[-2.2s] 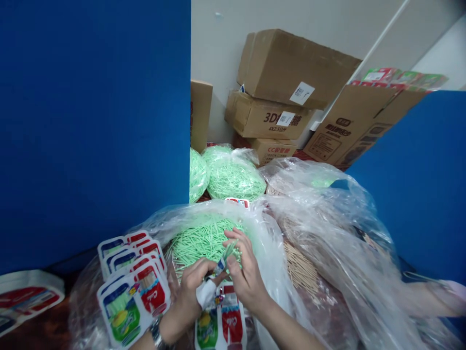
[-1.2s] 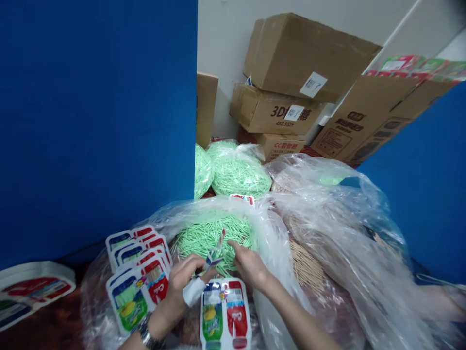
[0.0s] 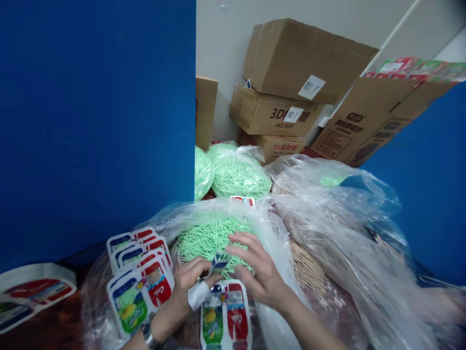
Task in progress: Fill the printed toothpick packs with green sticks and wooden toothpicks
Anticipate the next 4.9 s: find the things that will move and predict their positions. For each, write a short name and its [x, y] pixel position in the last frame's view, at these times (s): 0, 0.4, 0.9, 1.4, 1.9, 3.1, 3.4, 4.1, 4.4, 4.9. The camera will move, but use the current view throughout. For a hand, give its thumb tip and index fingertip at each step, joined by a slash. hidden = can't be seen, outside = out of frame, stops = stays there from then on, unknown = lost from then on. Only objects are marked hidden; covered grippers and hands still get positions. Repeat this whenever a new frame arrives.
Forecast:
green and red printed pack: [218, 264] [220, 263] [220, 265] [159, 315] [145, 301] [140, 284] [140, 311] hidden hidden hidden
stack of filled printed packs: [140, 277] [140, 277] [140, 277] [140, 277] [140, 277] [131, 262] [136, 288] [143, 333] [143, 320] [146, 342]
left hand: [216, 274]/[213, 277] [208, 263]/[212, 279] [214, 266]/[206, 258] [152, 320]/[138, 294] [134, 307]/[108, 281] [131, 273]/[119, 258] [127, 312]/[123, 281] outside/[127, 304] [141, 344]/[134, 305] outside/[139, 304]
right hand: [237, 262]/[228, 245] [236, 249]/[237, 250] [234, 253]/[233, 255] [171, 286]/[174, 290] [162, 295]/[163, 257] [151, 276]/[159, 237] [151, 305]/[165, 252] [157, 349]/[159, 293] [160, 334]/[159, 295] outside/[155, 312]

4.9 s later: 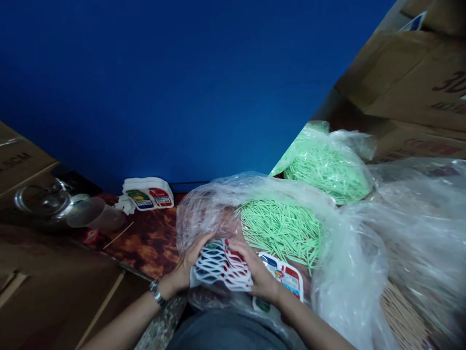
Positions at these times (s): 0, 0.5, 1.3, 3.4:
stack of filled printed packs: [222, 264] [230, 259] [221, 254] hidden
right hand: [230, 281]/[228, 249] [238, 277]/[238, 244] [230, 283]/[213, 263] unknown

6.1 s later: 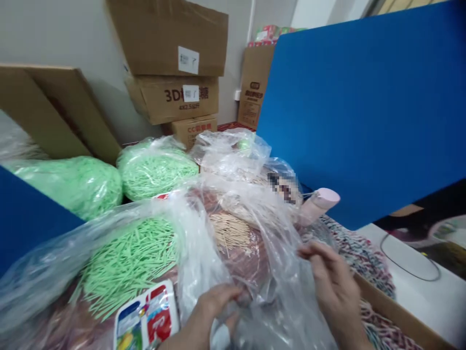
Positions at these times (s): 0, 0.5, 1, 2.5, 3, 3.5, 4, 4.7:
green and red printed pack: [147, 319] [143, 328] [146, 329] hidden [173, 281] [177, 275] [176, 275] [175, 258]
bunch of wooden toothpicks: hidden hidden hidden hidden hidden [230, 228] [235, 227] [217, 245]
left hand: [236, 319]/[246, 297] [149, 344]/outside unknown
right hand: [310, 263]/[308, 246] [157, 300]/[167, 282] [163, 287]/[159, 292] [189, 263]/[192, 245] [231, 237]/[229, 235] [236, 235]/[233, 236] [231, 222]/[230, 228] [213, 237]/[211, 241]

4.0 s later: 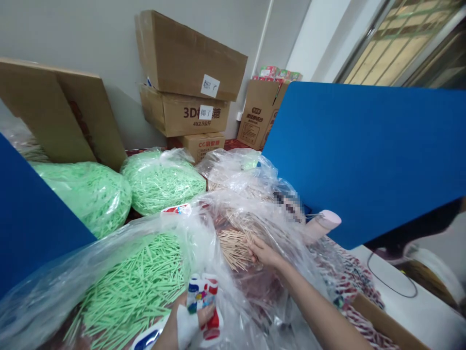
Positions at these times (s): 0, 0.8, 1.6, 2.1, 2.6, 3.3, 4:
green and red printed pack: [202, 299] [208, 280] [193, 293] [169, 314] [144, 347] outside outside
bunch of wooden toothpicks: [250, 245] [243, 264] [202, 274] hidden hidden hidden hidden
left hand: [212, 303]/[208, 306] [220, 282]/[218, 286] [202, 297]/[196, 300] [184, 309]/[176, 318] unknown
right hand: [247, 240]/[243, 245] [240, 256]/[234, 261] [207, 275]/[202, 252] [179, 303]/[174, 287] [153, 342]/[163, 344] [171, 286]/[169, 288] [181, 276]/[178, 279]

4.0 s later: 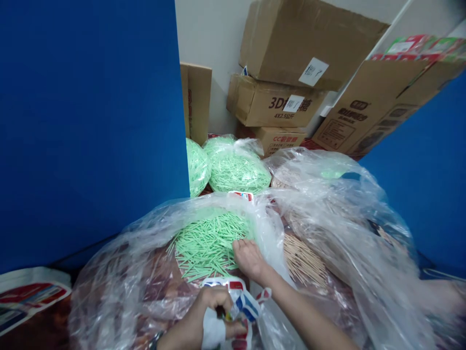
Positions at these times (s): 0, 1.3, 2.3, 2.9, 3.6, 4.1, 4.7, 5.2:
green and red printed pack: [246, 306] [238, 298] [230, 275] [229, 263] [226, 264] [225, 257] [225, 257] [205, 275]
bunch of green sticks: [237, 249] [242, 244] [244, 240] [271, 234] [249, 239] [228, 250] hidden hidden
left hand: [241, 330]/[221, 324] [236, 319]/[217, 319] [226, 293]/[216, 298] [226, 275]/[216, 284] [224, 272]/[217, 282] [224, 271]/[215, 278] [219, 265]/[213, 241] [199, 274]/[198, 269]
right hand: [240, 250]/[236, 251] [239, 242]/[239, 249] [241, 239]/[240, 247] [261, 237]/[253, 236] [248, 239]/[236, 248] [244, 240]/[239, 222] [240, 246]/[241, 247] [236, 263]/[230, 253]

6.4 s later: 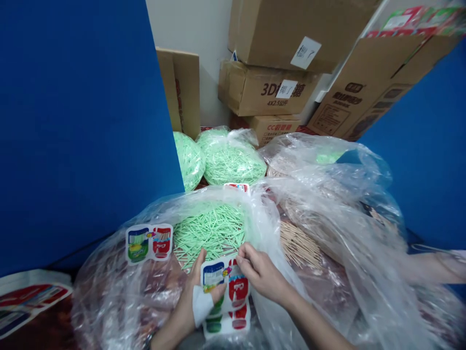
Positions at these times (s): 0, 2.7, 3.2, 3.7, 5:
green and red printed pack: [225, 285] [233, 269] [243, 261] [231, 266] hidden
bunch of wooden toothpicks: hidden [319, 252] [298, 228] [314, 251] [306, 230]
right hand: [239, 256]/[242, 264] [319, 246]/[309, 245] [297, 230]/[286, 231] [318, 250]/[316, 252] [304, 225]/[294, 227]

